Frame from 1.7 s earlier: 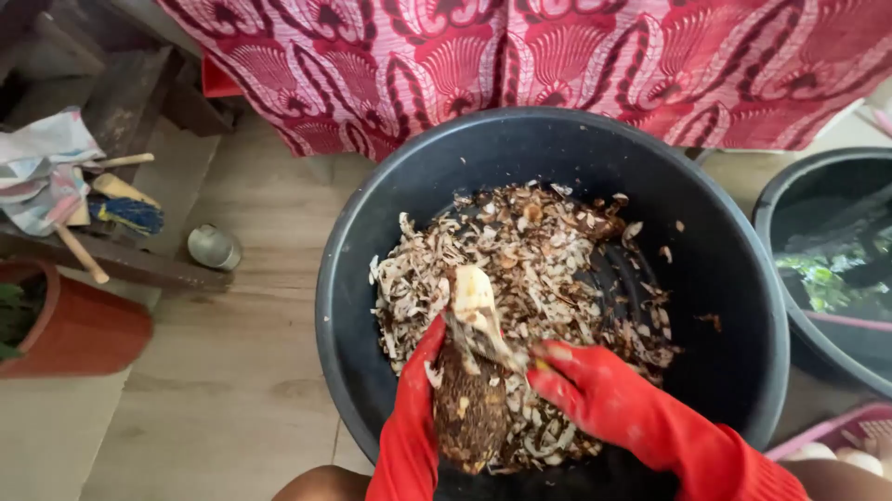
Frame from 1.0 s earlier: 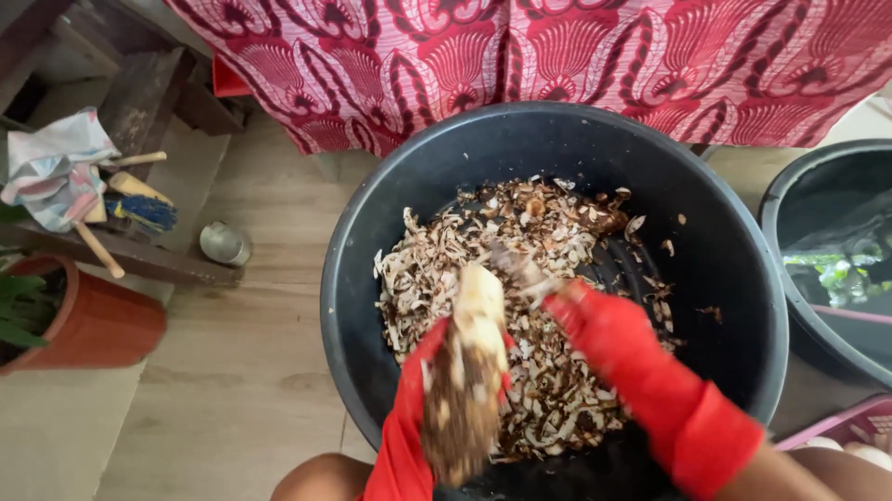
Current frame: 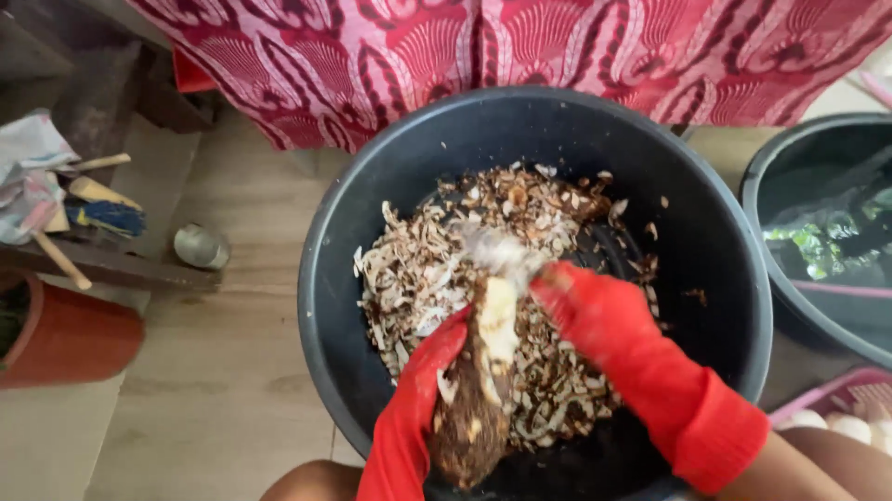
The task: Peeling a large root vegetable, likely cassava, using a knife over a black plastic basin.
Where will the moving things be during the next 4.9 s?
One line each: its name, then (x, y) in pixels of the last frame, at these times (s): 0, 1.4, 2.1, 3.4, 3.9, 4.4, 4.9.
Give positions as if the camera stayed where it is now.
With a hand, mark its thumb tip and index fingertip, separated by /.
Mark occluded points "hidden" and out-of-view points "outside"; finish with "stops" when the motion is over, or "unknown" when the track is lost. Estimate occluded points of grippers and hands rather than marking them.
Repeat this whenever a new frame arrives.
large brown root vegetable: (478, 383) (467, 346) (456, 340) (476, 371) (466, 369) (447, 354) (458, 366)
metal peeler with yellow handle: (502, 255) (473, 340) (474, 324) (493, 277) (493, 269) (465, 349) (515, 269)
left hand: (463, 329)/(475, 307) (431, 306)/(471, 318) (426, 298)/(450, 299) (465, 326)/(476, 300) (437, 317)/(484, 327) (419, 309)/(461, 303) (420, 322)/(494, 341)
right hand: (535, 286)/(541, 276) (507, 375)/(520, 375) (507, 326)/(509, 372) (529, 286)/(518, 303) (523, 304)/(520, 314) (514, 382)/(511, 354) (546, 280)/(562, 267)

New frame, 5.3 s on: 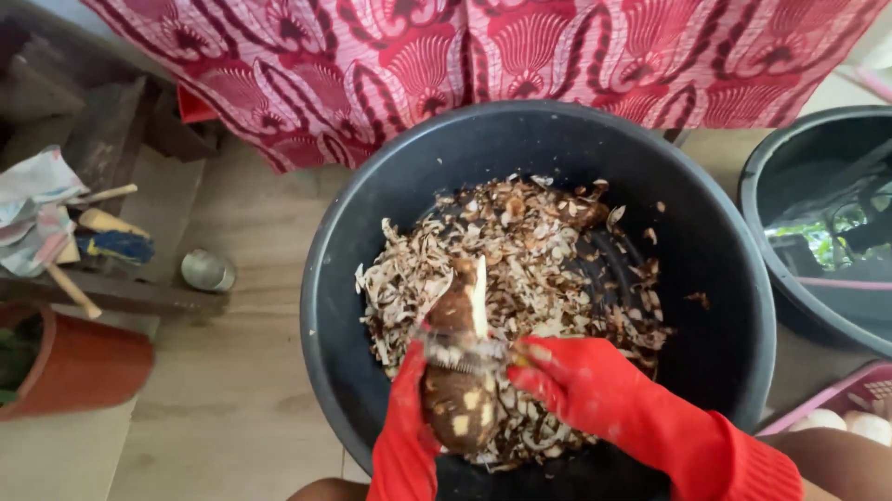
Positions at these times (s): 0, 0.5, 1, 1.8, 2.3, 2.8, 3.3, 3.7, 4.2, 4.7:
large brown root vegetable: (460, 362) (461, 365) (469, 370) (468, 374) (479, 384) (467, 384) (471, 385) (458, 365) stops
metal peeler with yellow handle: (471, 354) (460, 336) (470, 327) (479, 301) (494, 283) (475, 313) (480, 287) (460, 334) (476, 301) (451, 357)
left hand: (424, 331)/(457, 324) (434, 330)/(461, 321) (438, 334)/(448, 311) (438, 324)/(473, 353) (450, 330)/(477, 312) (457, 340)/(468, 362) (442, 301)/(477, 326) (422, 319)/(456, 327) (423, 320)/(473, 325) (409, 338)/(477, 355)
right hand: (513, 355)/(514, 343) (517, 349)/(513, 341) (513, 327)/(513, 348) (536, 346)/(528, 344) (525, 321)/(536, 331) (507, 339)/(523, 337) (512, 339)/(524, 328) (507, 343)/(504, 351) (507, 330)/(512, 325) (501, 357)/(519, 394)

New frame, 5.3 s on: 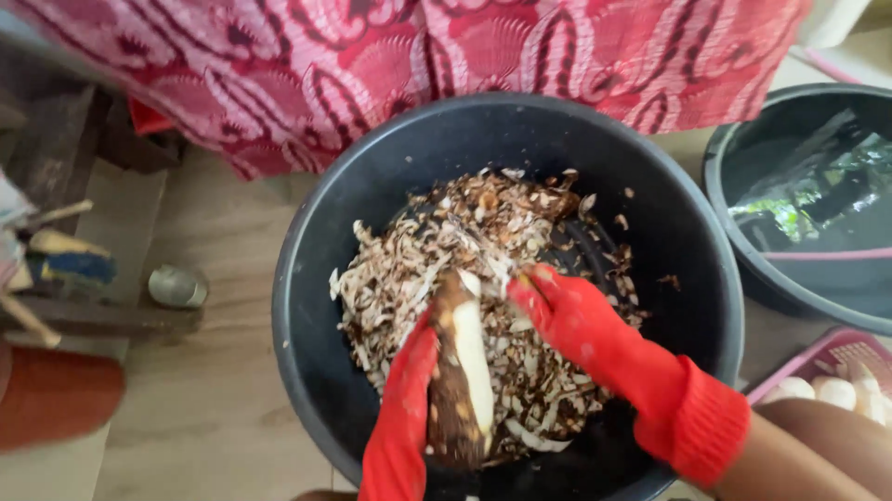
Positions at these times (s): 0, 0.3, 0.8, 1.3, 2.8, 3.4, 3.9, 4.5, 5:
large brown root vegetable: (459, 372) (448, 361) (456, 372) (448, 366) (479, 388) (453, 365) (466, 372) (469, 367) (478, 379)
metal peeler with yellow handle: (488, 263) (473, 328) (477, 310) (476, 328) (483, 285) (454, 337) (464, 324) (455, 337) (482, 274)
left hand: (438, 336)/(448, 300) (438, 342)/(419, 291) (440, 342)/(435, 298) (421, 337)/(422, 297) (447, 327)/(479, 326) (438, 325)/(457, 317) (452, 334)/(457, 312) (454, 328)/(457, 321) (454, 345)/(453, 313)
right hand: (520, 299)/(531, 289) (511, 365)/(527, 361) (509, 344)/(521, 317) (513, 360)/(523, 350) (511, 312)/(519, 319) (497, 361)/(505, 354) (495, 348)/(508, 352) (495, 349)/(502, 356) (513, 318)/(520, 315)

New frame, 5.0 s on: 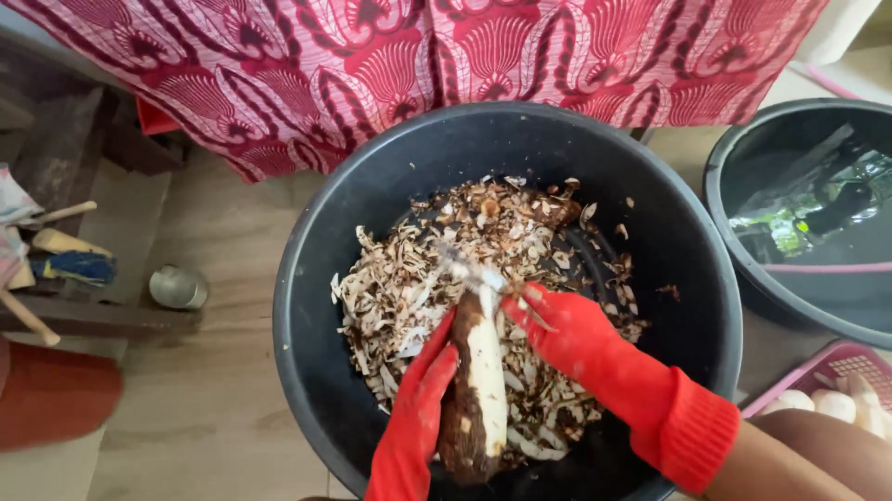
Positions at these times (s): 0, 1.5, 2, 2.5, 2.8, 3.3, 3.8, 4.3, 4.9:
large brown root vegetable: (475, 381) (458, 370) (447, 355) (440, 354) (437, 347) (443, 357) (467, 369) (481, 381) (486, 388)
metal peeler with yellow handle: (479, 276) (480, 324) (485, 297) (455, 358) (447, 368) (451, 348) (476, 291) (482, 288) (491, 265)
left hand: (452, 347)/(450, 315) (449, 357)/(438, 299) (409, 334)/(419, 309) (424, 333)/(440, 324) (404, 323)/(422, 357) (422, 322)/(434, 318) (436, 334)/(432, 309) (458, 347)/(466, 321) (482, 396)/(485, 319)
right hand: (510, 320)/(518, 317) (518, 351)/(533, 357) (520, 323)/(517, 322) (497, 380)/(493, 362) (491, 399)/(497, 393) (528, 365)/(506, 343) (551, 337)/(516, 322) (516, 328)/(520, 326) (535, 304)/(532, 321)

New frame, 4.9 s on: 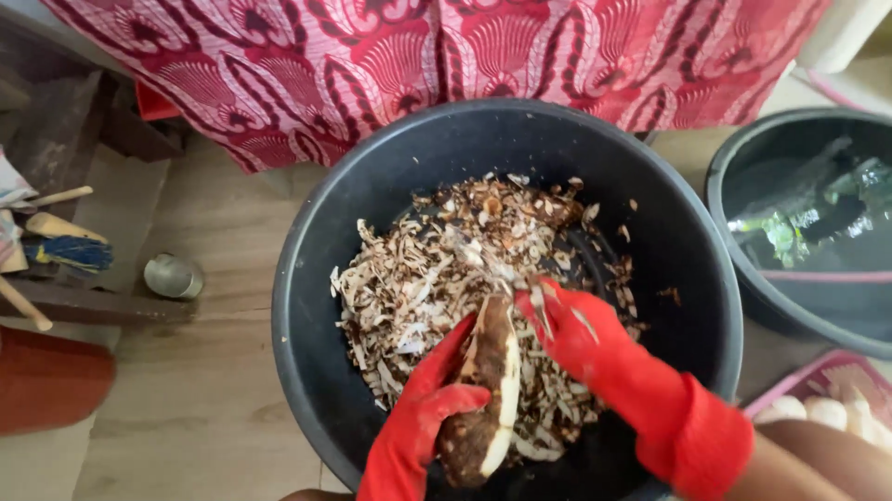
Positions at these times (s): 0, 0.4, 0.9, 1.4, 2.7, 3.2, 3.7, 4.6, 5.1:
large brown root vegetable: (485, 390) (484, 392) (468, 376) (468, 385) (458, 368) (468, 362) (458, 352) (476, 362) (455, 345)
metal peeler with yellow handle: (491, 267) (494, 272) (475, 308) (473, 310) (468, 297) (487, 282) (454, 335) (497, 262) (492, 267)
left hand: (482, 398)/(484, 321) (480, 404)/(487, 332) (467, 376)/(463, 324) (468, 385)/(477, 334) (428, 337)/(439, 312) (448, 346)/(448, 307) (462, 364)/(450, 307) (489, 395)/(457, 306) (472, 376)/(430, 298)
right hand: (534, 307)/(531, 323) (526, 315)/(529, 322) (532, 320)/(526, 329) (524, 336)/(513, 329) (506, 318)/(503, 330) (527, 307)/(523, 336) (503, 350)/(500, 355) (533, 307)/(540, 307) (534, 288)/(528, 298)

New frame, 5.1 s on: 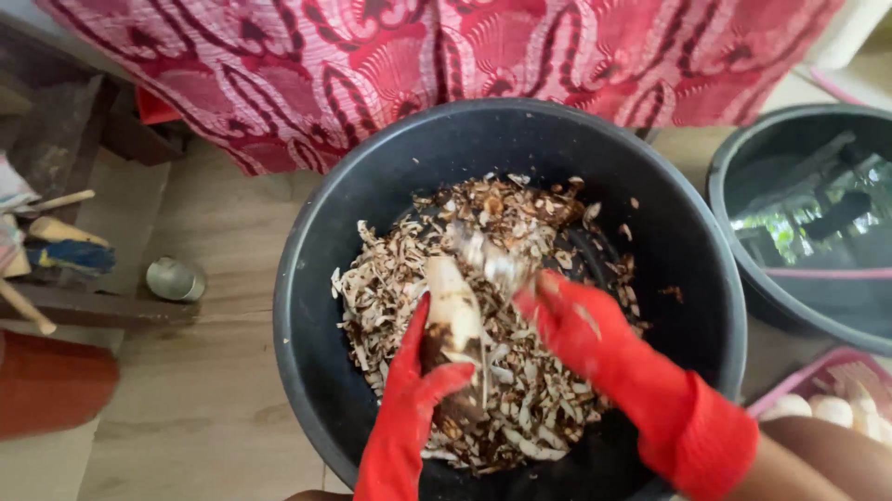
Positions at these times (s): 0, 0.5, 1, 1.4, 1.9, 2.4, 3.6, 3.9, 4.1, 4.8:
large brown root vegetable: (454, 342) (449, 338) (439, 340) (434, 341) (473, 364) (446, 355) (462, 347) (454, 347) (472, 378) (483, 380)
metal peeler with yellow handle: (492, 264) (469, 315) (471, 324) (485, 300) (513, 244) (445, 333) (476, 272) (451, 322) (503, 241) (506, 240)
left hand: (471, 374)/(429, 296) (474, 372)/(429, 300) (455, 369)/(411, 292) (454, 362)/(410, 292) (465, 394)/(454, 308) (440, 368)/(433, 308) (470, 378)/(447, 301) (440, 368)/(439, 307) (443, 407)/(462, 318) (461, 423)/(475, 320)
right hand: (534, 285)/(528, 295) (522, 342)/(531, 335) (508, 334)/(523, 361) (518, 327)/(540, 337) (551, 276)/(554, 281) (488, 354)/(505, 340) (522, 309)/(530, 322) (508, 333)/(514, 338) (551, 267)/(533, 277) (549, 280)/(551, 282)

